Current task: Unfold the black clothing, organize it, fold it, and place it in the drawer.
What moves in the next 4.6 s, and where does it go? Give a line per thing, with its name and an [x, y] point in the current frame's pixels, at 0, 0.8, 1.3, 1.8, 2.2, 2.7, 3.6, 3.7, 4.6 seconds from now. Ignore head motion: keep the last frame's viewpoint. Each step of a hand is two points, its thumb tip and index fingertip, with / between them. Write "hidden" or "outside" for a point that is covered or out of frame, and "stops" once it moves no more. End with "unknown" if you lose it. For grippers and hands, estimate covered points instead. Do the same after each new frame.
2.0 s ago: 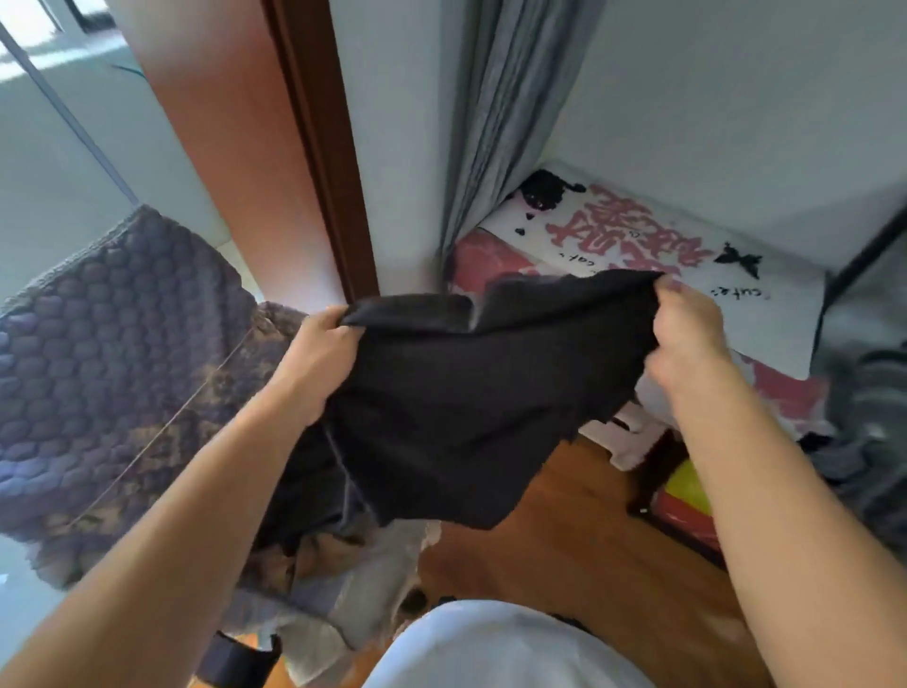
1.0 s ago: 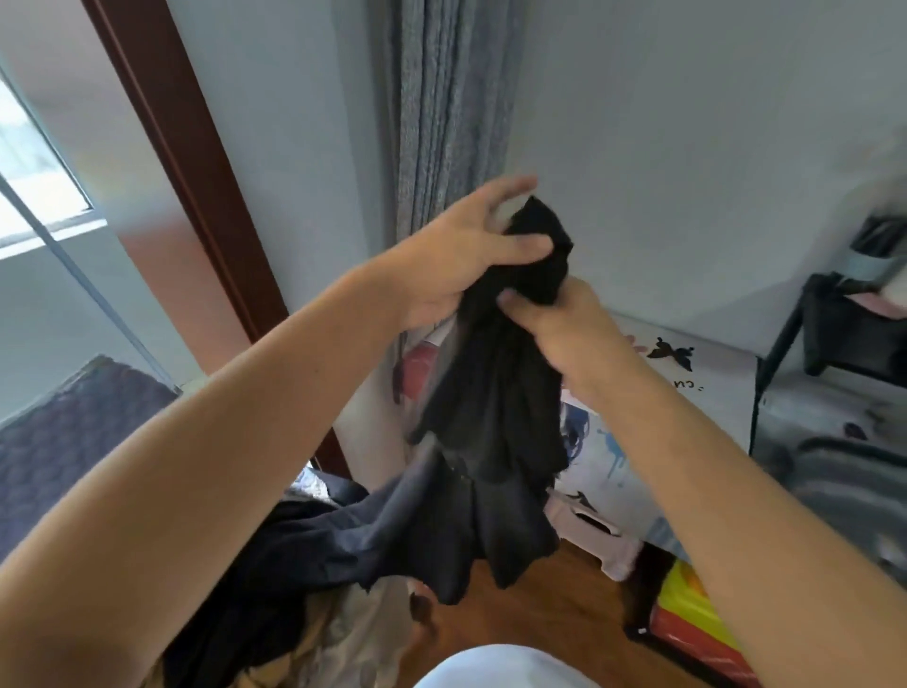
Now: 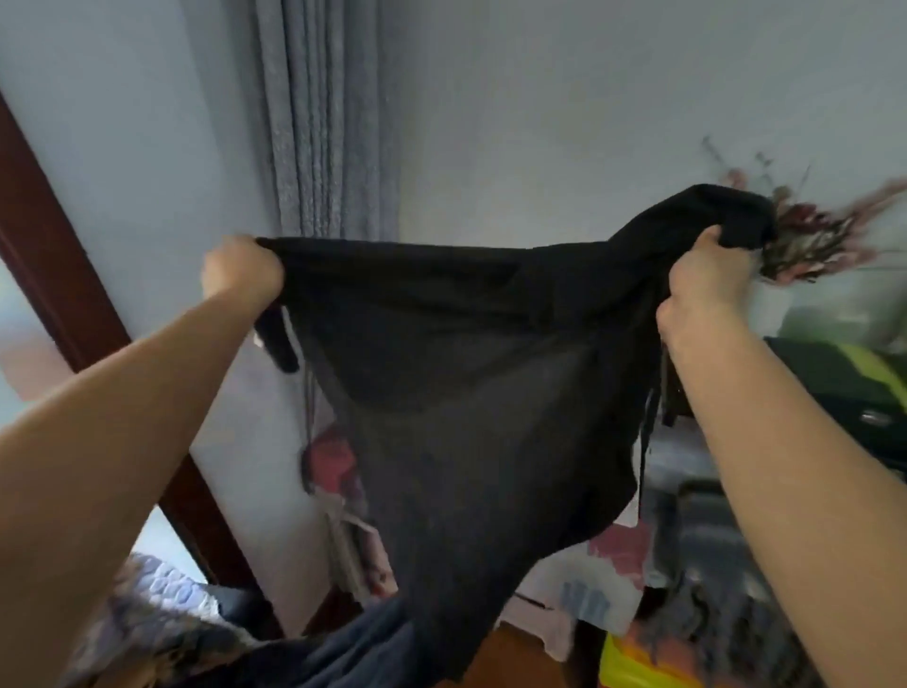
black garment: [475, 411] [556, 387] [537, 420] [495, 316] [469, 453] [604, 474] [531, 432] [538, 419] [580, 352]
left hand: [259, 263]/[263, 266] [639, 120]/[668, 120] [462, 398]/[462, 407] [587, 190]/[605, 143] [506, 509]/[495, 473] [447, 491]/[441, 462] [437, 460]/[437, 463] [437, 432]/[441, 437] [467, 268]/[464, 264]
right hand: [714, 224]/[705, 231] [592, 156]/[585, 156] [678, 200]/[665, 204] [717, 193]/[693, 185] [664, 446]/[659, 448] [647, 473]/[666, 468] [554, 395]/[556, 378] [571, 372]/[572, 357] [768, 218]/[749, 233]

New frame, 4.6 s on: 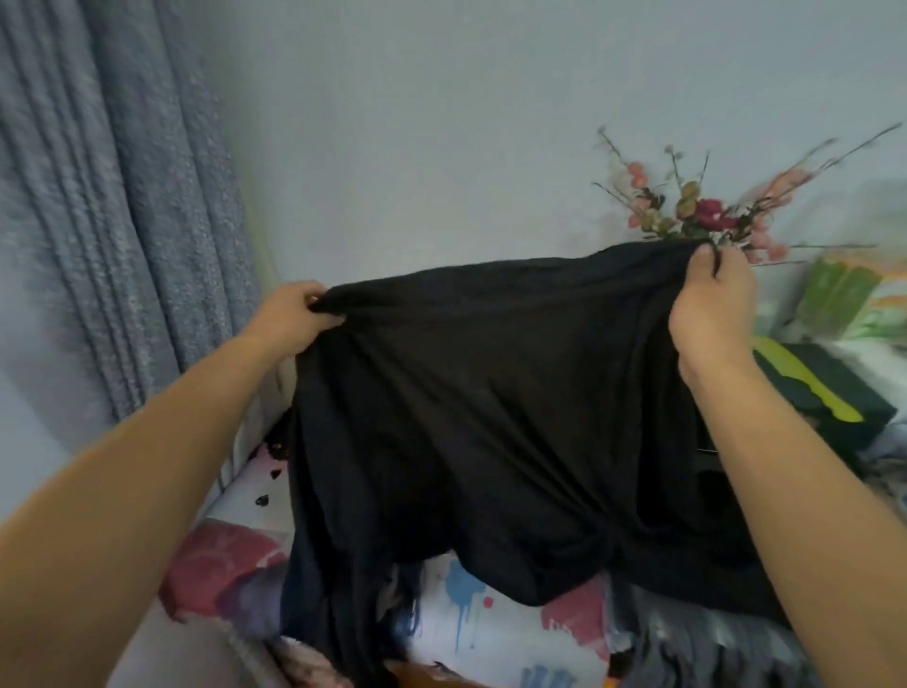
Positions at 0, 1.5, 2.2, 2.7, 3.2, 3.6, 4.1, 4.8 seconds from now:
black garment: [503, 426] [439, 586] [382, 512] [379, 471] [376, 493] [381, 500] [388, 516] [420, 496]
left hand: [340, 321]/[334, 316] [234, 549]/[260, 542] [191, 327]/[189, 331] [306, 340]/[295, 337] [313, 369]/[311, 356] [278, 536]/[279, 516] [189, 589]/[181, 584] [371, 442]/[373, 423]
right hand: [706, 242]/[683, 260] [549, 555]/[517, 537] [548, 362]/[549, 367] [503, 377]/[498, 384] [480, 389]/[491, 379] [444, 557]/[459, 527] [554, 557]/[558, 548] [544, 488]/[550, 492]

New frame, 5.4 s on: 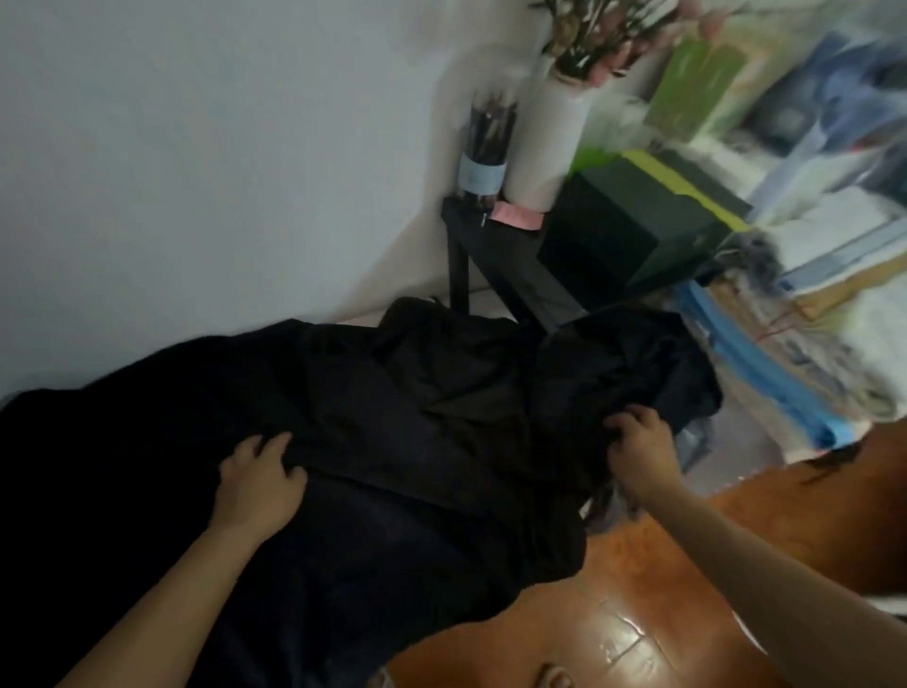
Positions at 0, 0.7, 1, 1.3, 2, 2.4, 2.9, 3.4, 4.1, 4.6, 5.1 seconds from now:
black garment: [354, 475] [415, 525] [537, 537] [629, 548] [794, 619] [671, 594] [570, 566] outside outside outside [598, 570]
left hand: [300, 464]/[283, 431] [643, 594]/[635, 571] [735, 526]/[675, 466] [799, 509]/[789, 489] outside [804, 592]/[797, 583] [509, 629]/[502, 596] outside outside outside [900, 642]/outside
right hand: [620, 449]/[614, 431] [697, 392]/[699, 380] [811, 465]/[811, 457] [854, 472]/[897, 479] outside outside outside/[896, 477] outside outside outside [746, 405]/[732, 397]

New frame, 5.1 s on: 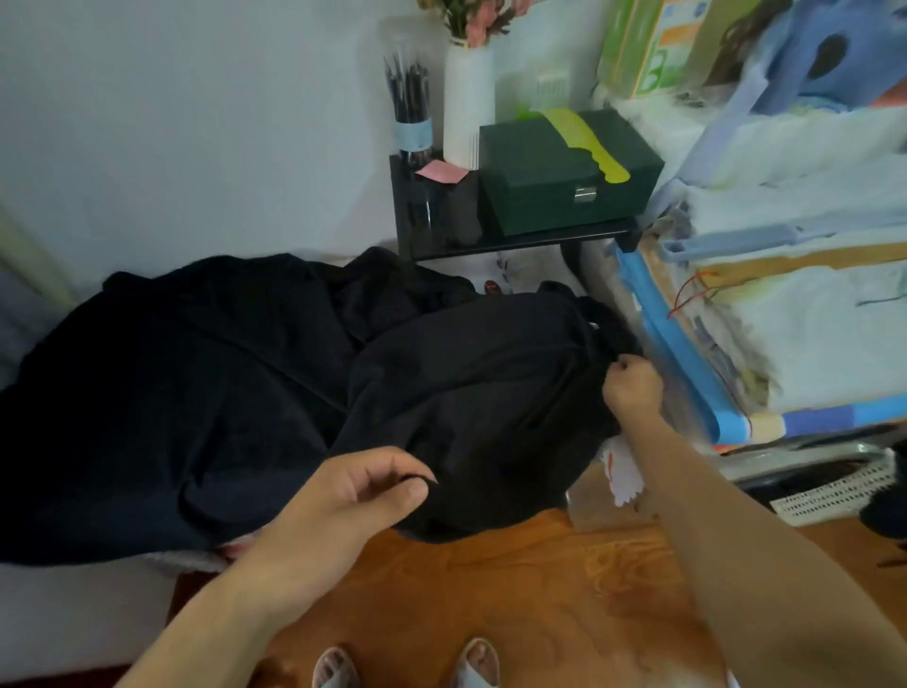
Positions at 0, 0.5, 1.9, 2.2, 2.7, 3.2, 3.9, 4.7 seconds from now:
black garment: [291, 404] [275, 434] [123, 479] [72, 544] [81, 568] [92, 593] [50, 540] [5, 549]
left hand: [419, 482]/[435, 497] [484, 475]/[491, 417] [141, 226]/[154, 269] [273, 203]/[278, 260] [277, 362]/[257, 361] [314, 414]/[305, 433] [395, 456]/[444, 453] [396, 660]/[417, 627]
right hand: [616, 369]/[616, 364] [640, 332]/[612, 341] [500, 114]/[464, 126] [327, 275]/[258, 178] [362, 339]/[342, 331] [483, 195]/[478, 264] [354, 483]/[320, 377] [463, 367]/[437, 385]

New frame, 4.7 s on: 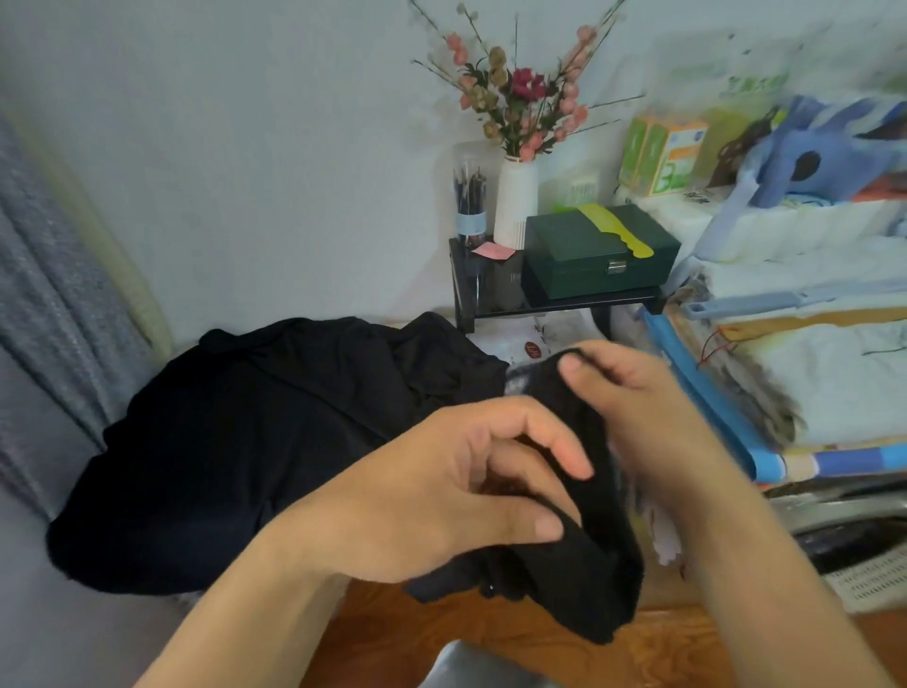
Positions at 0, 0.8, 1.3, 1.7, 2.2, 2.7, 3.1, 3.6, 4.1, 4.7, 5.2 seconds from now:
black garment: [298, 447] [291, 458] [282, 462] [305, 467] [354, 440] [350, 457] [343, 456] [388, 466] [348, 458] [363, 453] [315, 452]
left hand: [546, 517]/[565, 484] [497, 433]/[491, 424] [500, 422]/[489, 415] [536, 432]/[526, 408] [538, 334]/[542, 346] [599, 387]/[576, 399] [533, 404]/[538, 416] [420, 355]/[427, 379] [395, 365]/[405, 364] [414, 336]/[433, 329] [589, 348]/[546, 369]
right hand: [559, 363]/[541, 375] [496, 431]/[459, 433] [487, 447]/[459, 428] [614, 323]/[592, 314] [694, 260]/[691, 270] [725, 197]/[715, 208] [757, 153]/[746, 172] [696, 202]/[705, 208] [659, 279]/[655, 282] [650, 219]/[639, 229] [574, 247]/[562, 256]

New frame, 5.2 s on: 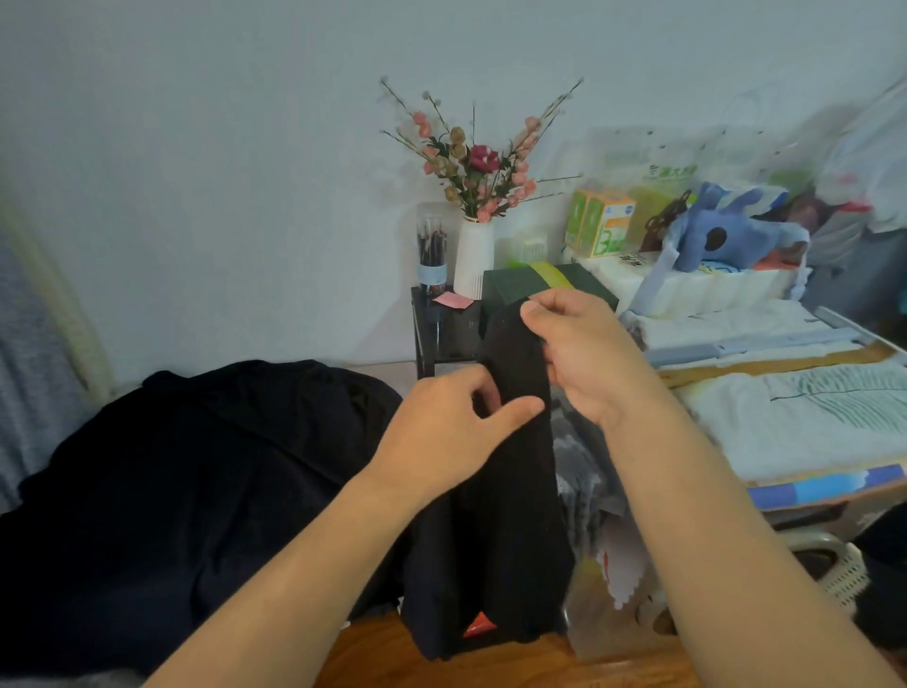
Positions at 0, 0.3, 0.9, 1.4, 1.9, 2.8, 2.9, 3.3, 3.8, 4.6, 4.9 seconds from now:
black garment: [276, 496] [279, 495] [319, 528] [314, 541] [256, 490] [236, 483] [243, 483] [263, 486] [292, 479] [322, 484] [324, 508]
left hand: [536, 394]/[500, 413] [541, 536]/[511, 547] [408, 437]/[424, 409] [419, 453]/[418, 445] [452, 446]/[460, 463] [481, 393]/[469, 416] [478, 392]/[460, 414] [439, 405]/[424, 430] [352, 331]/[361, 346] [371, 386]/[375, 399] [351, 443]/[354, 459]
right hand: [523, 305]/[513, 312] [583, 276]/[576, 288] [646, 263]/[637, 261] [650, 244]/[641, 238] [456, 380]/[443, 356] [481, 299]/[460, 293] [491, 277]/[470, 272] [504, 125]/[496, 128] [446, 36]/[467, 57] [528, 53]/[517, 64] [563, 105]/[552, 114]

